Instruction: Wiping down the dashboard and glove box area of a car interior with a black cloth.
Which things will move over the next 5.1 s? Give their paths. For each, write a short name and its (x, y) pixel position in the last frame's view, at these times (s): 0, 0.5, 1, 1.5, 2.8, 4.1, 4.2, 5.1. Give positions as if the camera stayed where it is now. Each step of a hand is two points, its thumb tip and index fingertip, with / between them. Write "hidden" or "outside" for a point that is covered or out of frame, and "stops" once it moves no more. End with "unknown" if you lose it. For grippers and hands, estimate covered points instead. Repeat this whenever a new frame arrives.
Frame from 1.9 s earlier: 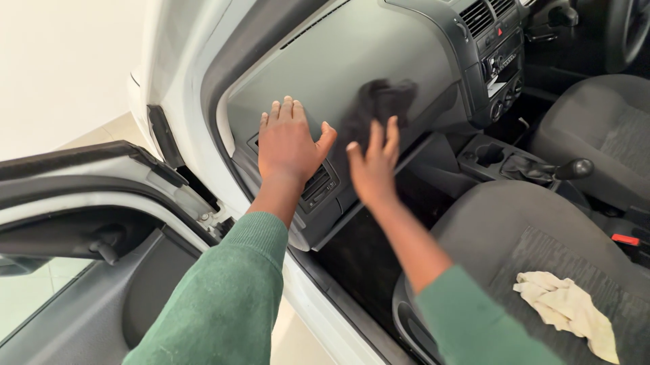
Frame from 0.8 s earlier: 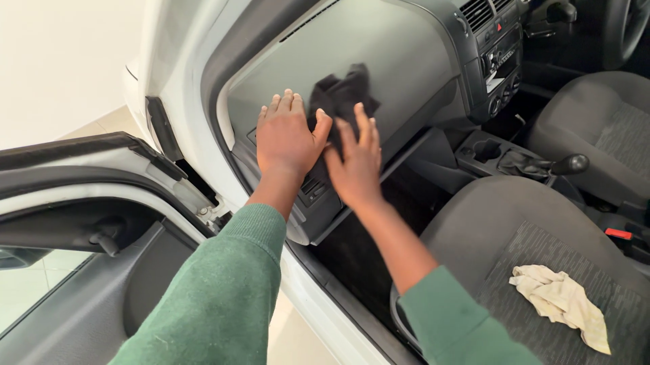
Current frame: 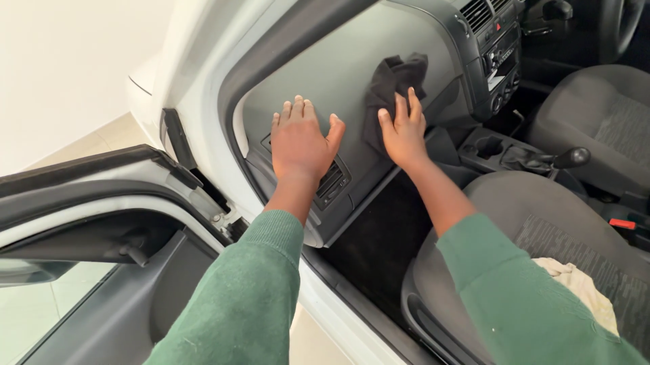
black cloth: (394, 93) (320, 122) (340, 113) (294, 158) (294, 127) (333, 92) (337, 93) (374, 58)
left hand: (332, 118)/(302, 102) (307, 103)/(298, 117) (286, 112)/(297, 109) (288, 114)/(290, 116) (310, 127)/(265, 89) (348, 142)/(312, 90) (352, 141)/(315, 89) (385, 104)/(354, 54)
right hand: (382, 114)/(397, 93) (312, 173)/(307, 141) (339, 139)/(342, 116) (278, 206)/(273, 175) (288, 160)/(285, 130) (337, 111)/(334, 89) (343, 111)/(338, 90) (379, 78)/(375, 57)

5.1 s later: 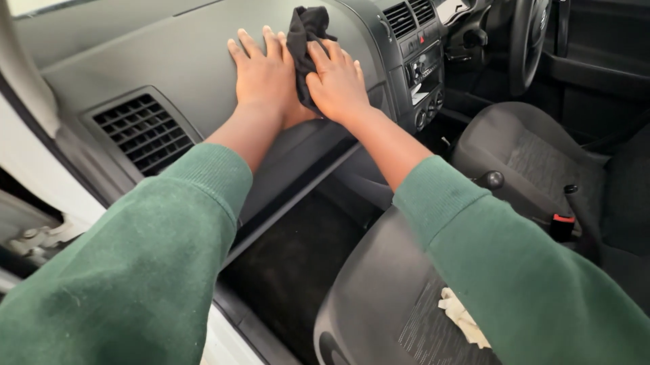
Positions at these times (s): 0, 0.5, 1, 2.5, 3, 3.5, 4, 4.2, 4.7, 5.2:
black cloth: (307, 46) (310, 33) (390, 35) (348, 117) (314, 149) (343, 145) (295, 220) (281, 249) (331, 211) (352, 172)
left hand: (315, 111)/(279, 32) (321, 99)/(284, 24) (323, 101)/(287, 28) (326, 108)/(316, 49) (308, 134)/(306, 82) (294, 127)/(297, 86) (294, 128)/(297, 87) (289, 127)/(292, 85) (289, 126)/(293, 85) (294, 125)/(294, 82)
right hand: (312, 75)/(309, 45) (323, 65)/(313, 37) (386, 63)/(384, 43) (327, 149)/(333, 121) (299, 172)/(308, 150) (328, 154)/(344, 141) (310, 189)/(301, 183) (293, 219)/(279, 214) (338, 196)/(340, 191) (348, 165)/(366, 158)

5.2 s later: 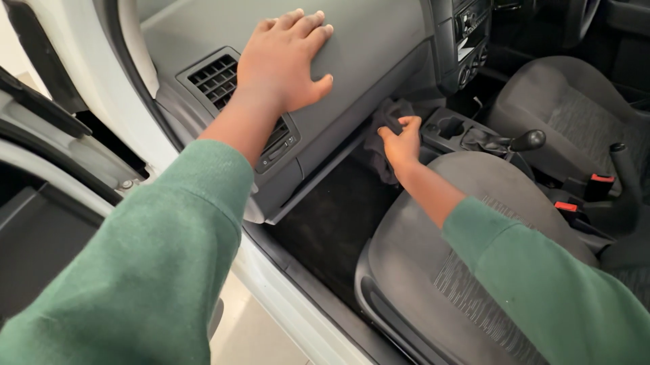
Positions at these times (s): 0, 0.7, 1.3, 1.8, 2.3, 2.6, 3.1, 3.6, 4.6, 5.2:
black cloth: (386, 136) (383, 140) (393, 120) (400, 112) (377, 153) (362, 165) (347, 172) (312, 200) (372, 209) (410, 232)
left hand: (328, 79)/(326, 25) (353, 187)/(349, 150) (355, 205)/(333, 156) (350, 206)/(326, 157) (348, 210)/(315, 164) (334, 231)/(300, 188) (318, 224)/(296, 192) (321, 225)/(300, 198) (376, 223)/(331, 194) (367, 202)/(354, 206)
right hand: (381, 127)/(401, 119) (384, 127)/(395, 103) (393, 123)/(391, 101) (352, 132)/(357, 105) (321, 163)/(327, 138) (305, 182)/(312, 159) (302, 192)/(294, 183) (313, 192)/(299, 187) (396, 204)/(388, 189) (436, 222)/(418, 222)

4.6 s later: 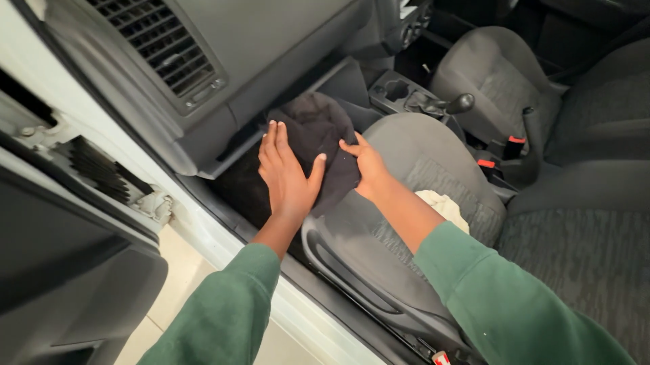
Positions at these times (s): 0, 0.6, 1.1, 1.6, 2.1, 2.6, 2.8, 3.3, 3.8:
black cloth: (319, 144) (351, 167) (348, 172) (336, 119) (286, 47) outside outside outside outside
left hand: (321, 155)/(279, 123) (314, 135)/(303, 145) (332, 138)/(314, 119) (332, 94)/(330, 81) (275, 21)/(271, 5) outside outside outside (232, 4)/outside
right hand: (341, 141)/(336, 129) (374, 158)/(359, 159) (384, 144)/(352, 155) (343, 102)/(337, 92) (283, 38)/(285, 17) outside outside outside outside

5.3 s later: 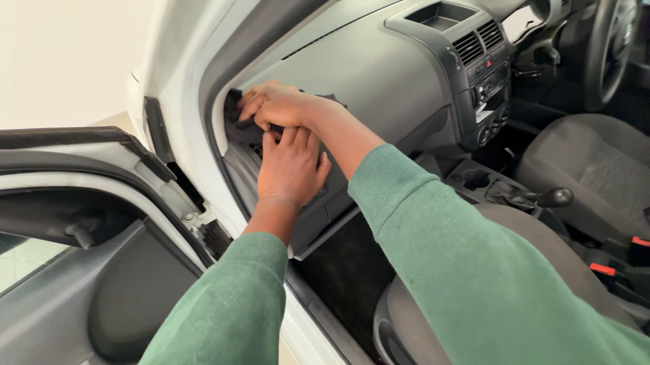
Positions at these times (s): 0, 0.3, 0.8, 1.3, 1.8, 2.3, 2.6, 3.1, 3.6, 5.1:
black cloth: (249, 115) (305, 104) (384, 127) (358, 144) (378, 106) (340, 122) (340, 127) (360, 110) (343, 115) (421, 116)
left hand: (323, 157)/(309, 133) (329, 162)/(312, 133) (330, 165)/(310, 130) (332, 166)/(314, 135) (335, 166)/(318, 139) (338, 168)/(321, 136) (337, 170)/(320, 138) (337, 167)/(320, 140) stops
right hand: (268, 126)/(242, 122) (319, 106)/(306, 101) (377, 161)/(378, 127) (371, 177)/(351, 135) (379, 130)/(371, 95) (341, 167)/(332, 128) (349, 154)/(333, 126) (362, 133)/(356, 109) (356, 137)/(339, 118) (420, 114)/(429, 93)

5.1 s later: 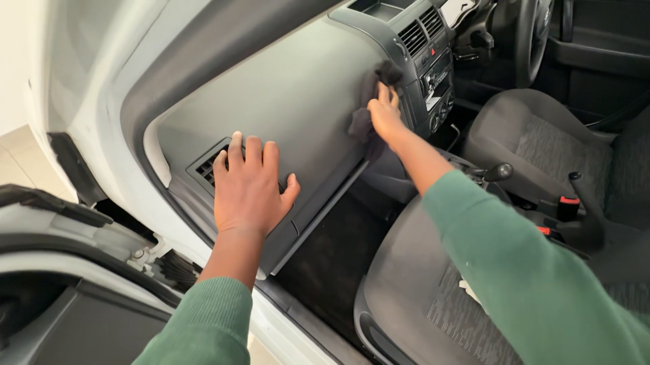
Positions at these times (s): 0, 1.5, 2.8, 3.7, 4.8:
black cloth: (374, 103) (308, 210) (310, 121) (283, 143) (186, 212)
left hand: (290, 173)/(265, 152) (295, 176)/(270, 148) (298, 168)/(273, 155) (301, 192)/(272, 139) (236, 236)/(190, 223)
right hand: (373, 102)/(379, 78) (298, 234)/(310, 194) (311, 137)/(298, 109) (288, 184)/(269, 164) (213, 245)/(209, 227)

